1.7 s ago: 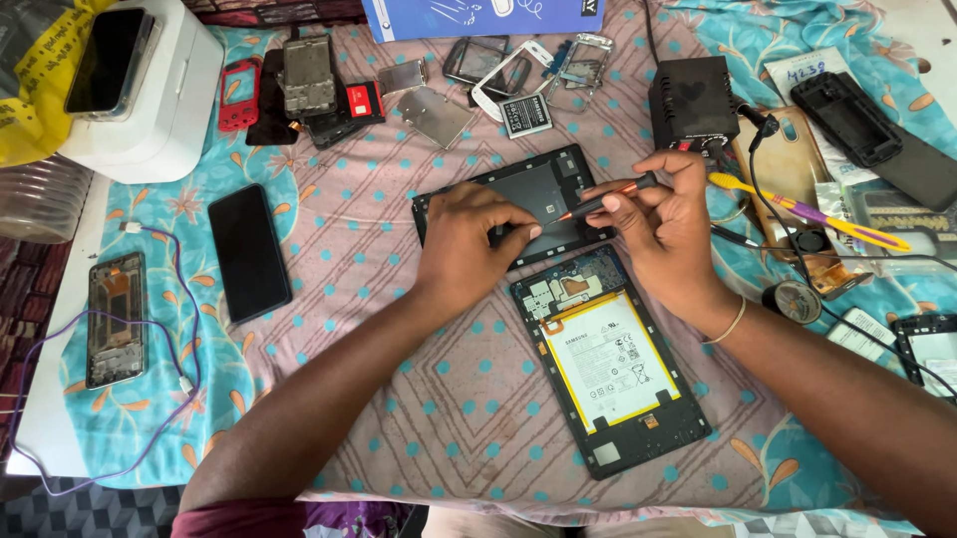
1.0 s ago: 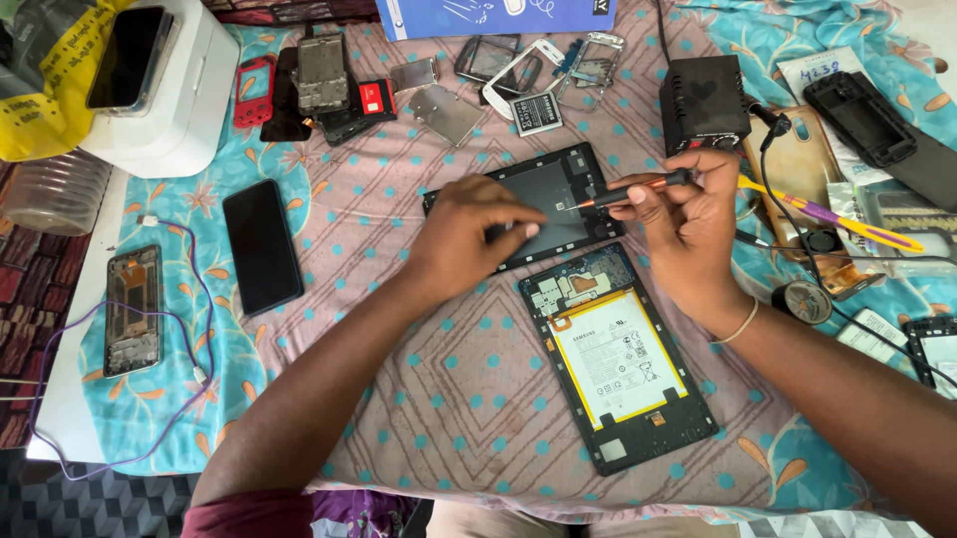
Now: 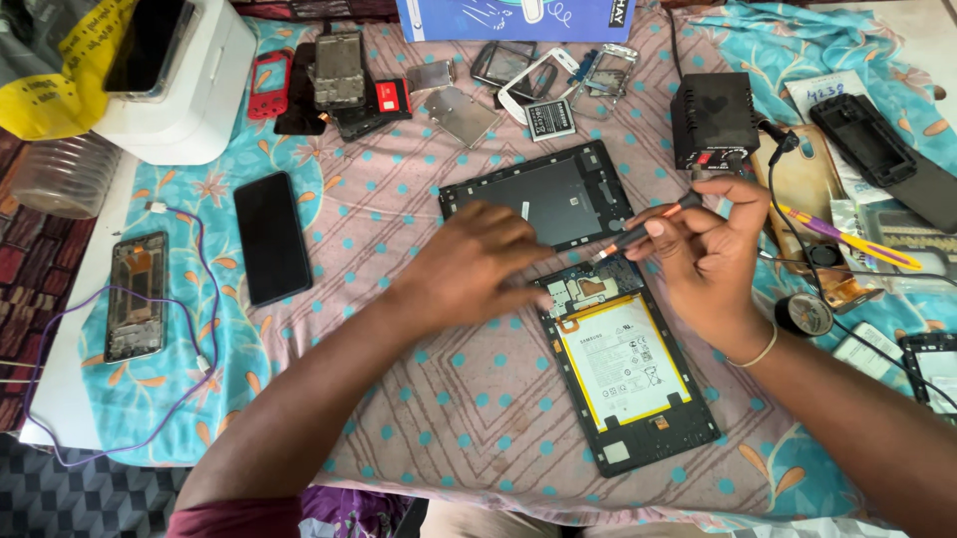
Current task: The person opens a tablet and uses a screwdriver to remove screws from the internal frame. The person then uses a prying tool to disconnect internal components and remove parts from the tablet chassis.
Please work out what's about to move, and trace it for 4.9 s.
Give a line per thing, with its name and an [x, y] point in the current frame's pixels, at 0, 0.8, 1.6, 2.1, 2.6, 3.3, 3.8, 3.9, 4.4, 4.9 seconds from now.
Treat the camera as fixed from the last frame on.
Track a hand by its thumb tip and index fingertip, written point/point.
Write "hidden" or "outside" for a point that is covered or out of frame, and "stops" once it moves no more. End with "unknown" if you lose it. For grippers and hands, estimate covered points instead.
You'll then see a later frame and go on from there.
black and orange precision screwdriver: [649, 226] [647, 265] [639, 274] [643, 276] [640, 276] [644, 266] [639, 266] [642, 266] [639, 265] [630, 268]
left hand: [542, 310]/[544, 257] [558, 354]/[579, 275] [570, 374]/[603, 297] [571, 376]/[599, 300] [573, 377]/[597, 302] [571, 375]/[595, 302] [570, 375]/[594, 310] [571, 374]/[594, 313] [569, 372]/[592, 318] [569, 371]/[604, 309]
right hand: [656, 223]/[696, 192] [647, 280]/[665, 243] [643, 296]/[657, 264] [642, 297]/[668, 262] [631, 294]/[652, 254] [636, 284]/[656, 242] [640, 286]/[652, 248] [633, 293]/[659, 251] [624, 281]/[647, 242] [628, 288]/[637, 248]

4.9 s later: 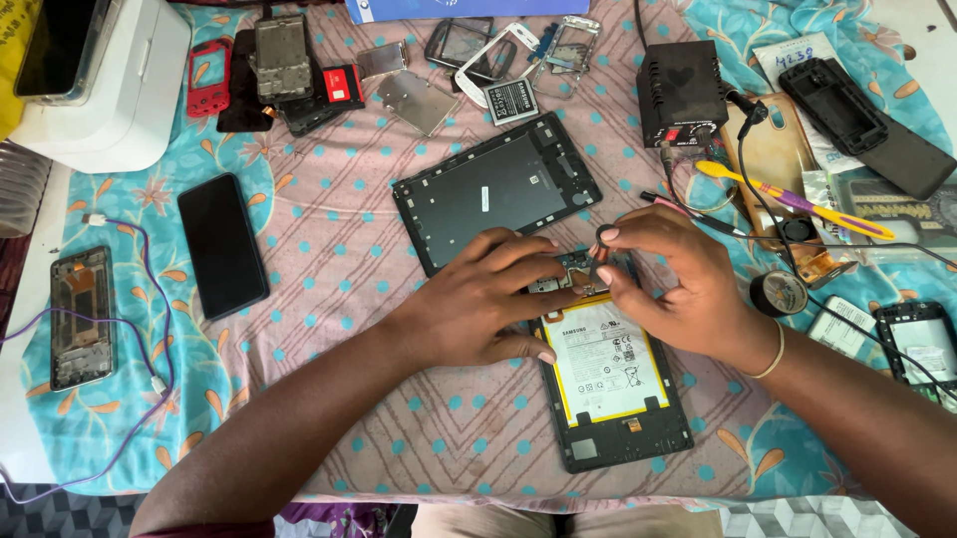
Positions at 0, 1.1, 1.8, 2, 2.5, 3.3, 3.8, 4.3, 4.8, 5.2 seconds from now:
black and orange precision screwdriver: [601, 254] [608, 250] [609, 250] [622, 242] [615, 243] [619, 245] [616, 247] [615, 253] [607, 253] [604, 251]
left hand: [546, 364]/[579, 297] [565, 363]/[576, 300] [564, 361]/[575, 300] [565, 359]/[575, 301] [577, 356]/[577, 297] stops
right hand: [601, 275]/[607, 233] [610, 269]/[613, 229] [602, 273]/[619, 234] [614, 266]/[640, 220] [609, 268]/[636, 219] [619, 272]/[637, 227] [615, 273]/[635, 228] [605, 279]/[626, 234] [602, 276]/[617, 230] [604, 278]/[615, 233]

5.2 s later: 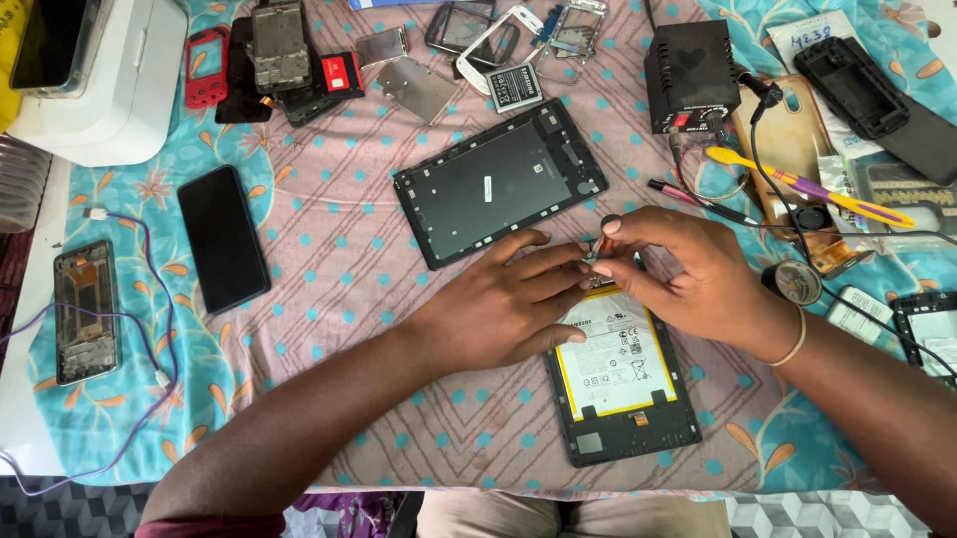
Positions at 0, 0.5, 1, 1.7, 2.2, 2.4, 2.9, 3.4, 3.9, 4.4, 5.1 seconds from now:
black and orange precision screwdriver: [604, 247] [613, 243] [631, 227] [639, 210] [629, 218] [659, 201] [653, 201] [650, 203] [624, 226] [632, 231] [609, 246]
opened tablet with yellow-edged battery: [615, 354] [615, 353] [614, 354] [615, 354] [609, 354] [609, 354] [609, 354] [609, 354] [617, 367] stops
left hand: [579, 346]/[580, 291] [571, 337]/[582, 292] [565, 330]/[579, 292] [581, 303]/[568, 246] [577, 289]/[563, 276] [517, 229]/[515, 230] [497, 222]/[507, 210] [529, 279]/[525, 236] [566, 336]/[572, 263] [570, 338]/[582, 280] [566, 314]/[582, 264]
right hand: [604, 273]/[615, 228] [607, 270]/[622, 221] [628, 256]/[655, 204] [632, 229]/[691, 180] [625, 236]/[679, 183] [653, 212]/[720, 172] [648, 210]/[709, 169] [648, 214]/[709, 170] [619, 245]/[662, 198] [630, 253]/[654, 202] [615, 266]/[616, 231]

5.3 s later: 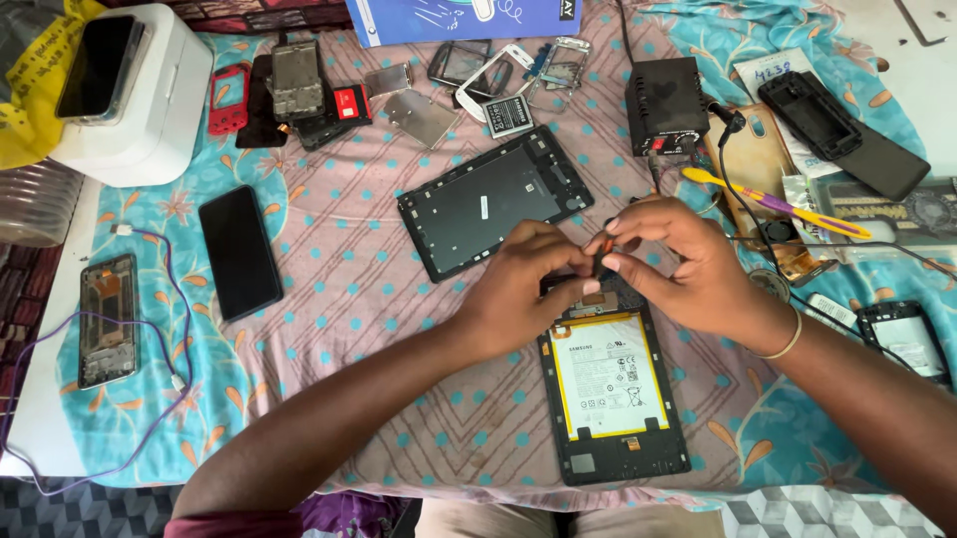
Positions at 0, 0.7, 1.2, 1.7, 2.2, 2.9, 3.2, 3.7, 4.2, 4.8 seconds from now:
black and orange precision screwdriver: [606, 247] [616, 238] [618, 242] [612, 241] [608, 244] [614, 241] [614, 238] [609, 244] [605, 248] [627, 237]
left hand: [592, 293]/[585, 273] [601, 272]/[612, 255] [599, 276]/[614, 256] [603, 272]/[613, 261] [610, 271]/[608, 260] [607, 274]/[613, 264] [603, 268]/[618, 261] [612, 271]/[604, 253] [611, 275]/[602, 255] [600, 267]/[604, 256]
right hand: [613, 263]/[616, 229] [612, 254]/[626, 225] [618, 259]/[630, 228] [615, 260]/[628, 226] [615, 263]/[623, 230] [616, 259]/[627, 229] [617, 257]/[629, 224] [615, 260]/[625, 227] [601, 269]/[616, 229] [621, 255]/[654, 214]

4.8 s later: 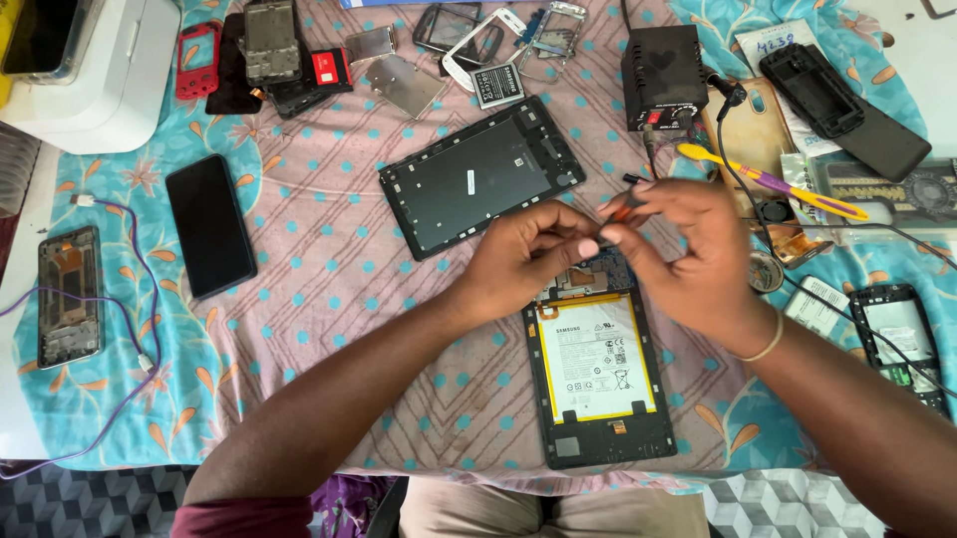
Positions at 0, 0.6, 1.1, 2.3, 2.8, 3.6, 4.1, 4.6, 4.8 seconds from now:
black and orange precision screwdriver: [618, 217] [624, 213] [632, 211] [668, 186] [660, 191] stops
left hand: [589, 248]/[594, 237] [558, 282]/[575, 266] [581, 283]/[580, 270] [584, 277]/[577, 260] [463, 192]/[453, 179] [479, 187]/[469, 182] [478, 180]/[470, 179] [473, 225]/[508, 191] [473, 227]/[508, 203]
right hand: [611, 235]/[645, 193] [617, 232]/[647, 185] [628, 226]/[658, 180] [659, 199]/[708, 153] [652, 201]/[699, 162] stops

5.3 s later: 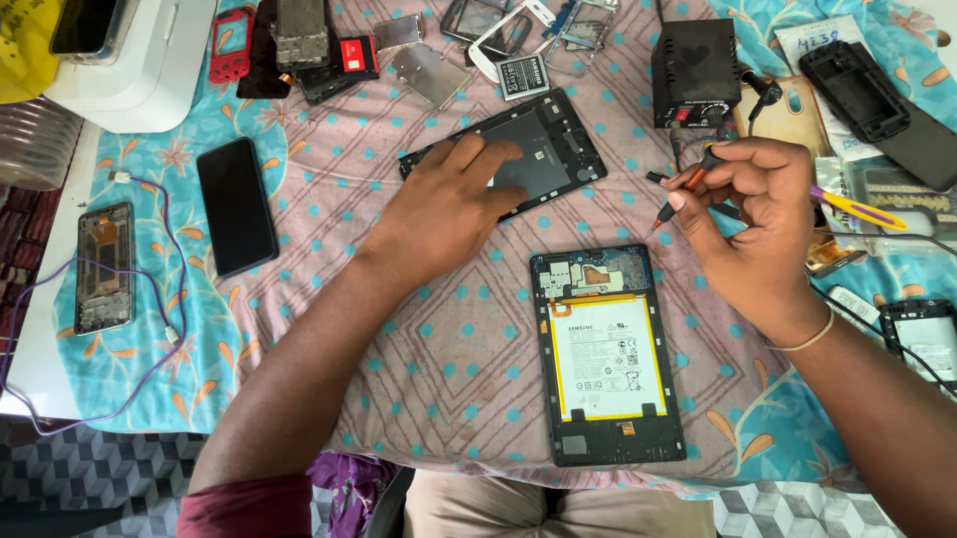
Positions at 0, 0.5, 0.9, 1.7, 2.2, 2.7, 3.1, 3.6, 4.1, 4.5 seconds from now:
black and orange precision screwdriver: [685, 188] [657, 214] [647, 225] [645, 227] [637, 230] [618, 233] [628, 221] [617, 236] stops
left hand: [496, 212]/[522, 198] [526, 267]/[524, 260] [571, 312]/[577, 261] [573, 319]/[589, 261] [569, 316]/[589, 261] [570, 318]/[589, 262] [564, 312]/[592, 264] [566, 314]/[589, 267] stops
right hand: [677, 198]/[725, 160] [651, 232]/[696, 188] [641, 241]/[682, 201] [637, 244]/[676, 202] [631, 246]/[660, 203] [623, 257]/[627, 213] [620, 245]/[644, 194] [615, 258]/[628, 215] [597, 274]/[613, 226] [602, 263]/[619, 213]

